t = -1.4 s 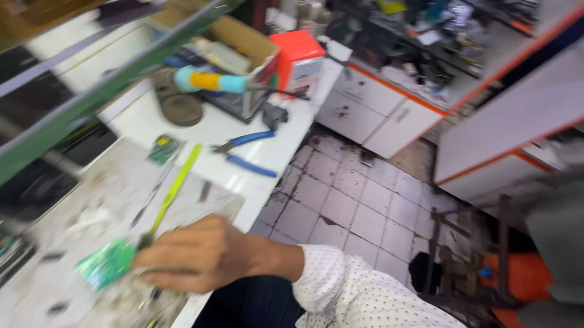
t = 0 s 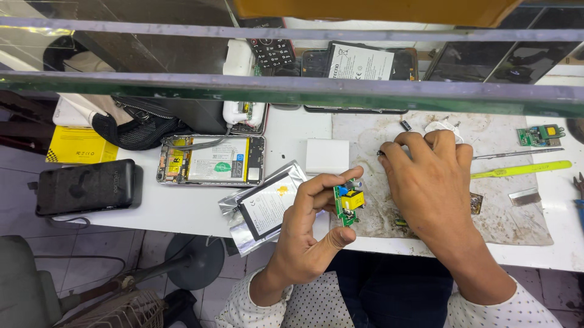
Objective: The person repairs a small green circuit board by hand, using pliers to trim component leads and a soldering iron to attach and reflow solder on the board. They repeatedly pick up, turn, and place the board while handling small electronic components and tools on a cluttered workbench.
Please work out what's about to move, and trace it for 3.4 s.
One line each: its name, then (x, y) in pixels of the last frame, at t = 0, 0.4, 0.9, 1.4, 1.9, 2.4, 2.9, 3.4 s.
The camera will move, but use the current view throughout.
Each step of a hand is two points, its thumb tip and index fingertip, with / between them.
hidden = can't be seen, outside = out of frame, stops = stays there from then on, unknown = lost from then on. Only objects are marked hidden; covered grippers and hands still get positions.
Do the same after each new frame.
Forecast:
green circuit board with yellow transformer: (349, 201) (358, 208) (365, 213) (364, 212) (367, 211) (376, 213) (381, 216) (381, 221)
small black capacitor: (381, 154) (385, 220) (386, 219) (387, 226) (406, 222) (404, 195) stops
left hand: (353, 237)/(341, 181) (366, 245)/(349, 186) (373, 250)/(358, 189) (373, 244)/(351, 196) (381, 243)/(356, 196) (387, 240)/(380, 194) (387, 242)/(390, 194) (378, 240)/(393, 199)
right hand: (382, 162)/(387, 149) (384, 224)/(400, 209) (381, 227)/(398, 208) (392, 235)/(401, 218) (414, 228)/(416, 213) (438, 206)/(438, 191) (413, 237)/(404, 225) (428, 198)/(431, 184)

